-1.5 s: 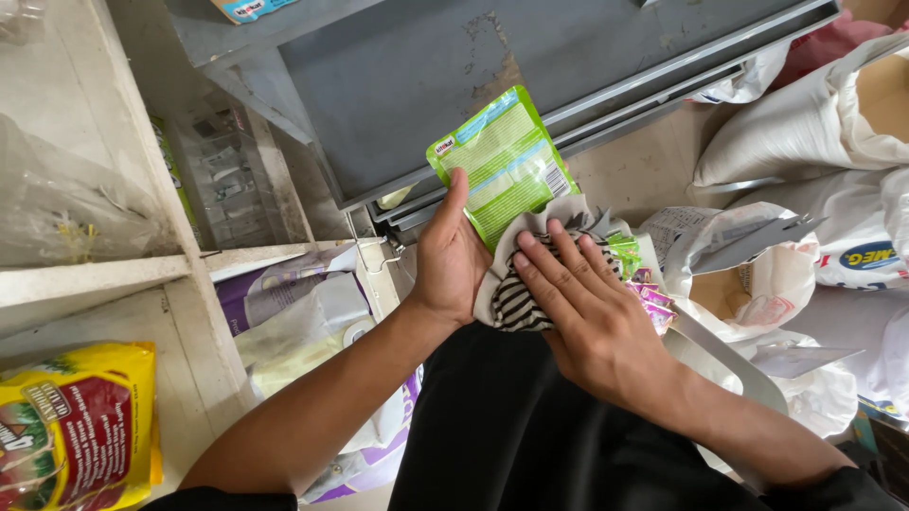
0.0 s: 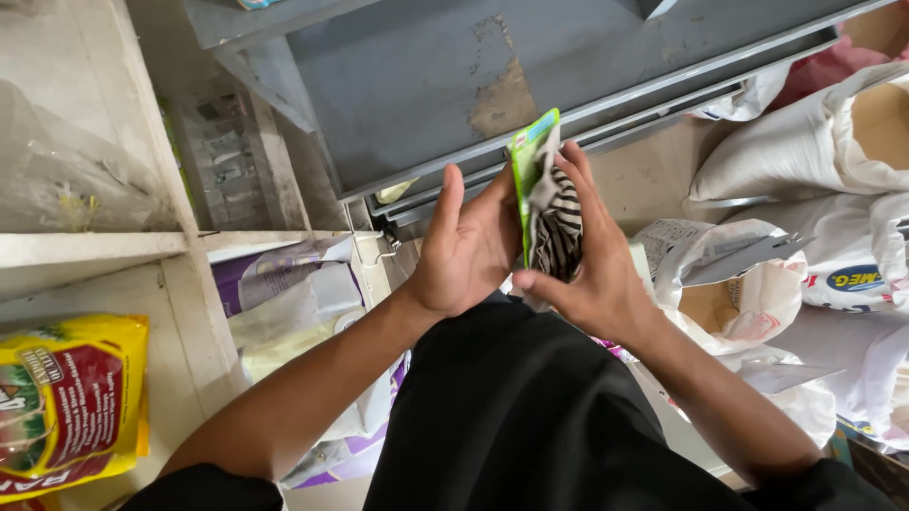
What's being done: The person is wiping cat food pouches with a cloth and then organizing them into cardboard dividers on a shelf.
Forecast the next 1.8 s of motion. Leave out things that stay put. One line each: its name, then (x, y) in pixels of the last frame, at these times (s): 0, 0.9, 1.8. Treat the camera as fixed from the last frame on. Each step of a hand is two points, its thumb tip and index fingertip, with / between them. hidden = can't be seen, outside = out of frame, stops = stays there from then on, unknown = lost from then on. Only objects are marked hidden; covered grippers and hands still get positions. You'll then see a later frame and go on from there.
green Kitekat cat food pouch: (531, 192) (560, 125) outside
grey and black striped cloth: (558, 227) (595, 209) (540, 11)
left hand: (445, 168)/(552, 153) (524, 91)/(495, 10) outside
right hand: (528, 265)/(560, 159) (613, 184)/(591, 142) (550, 42)/outside

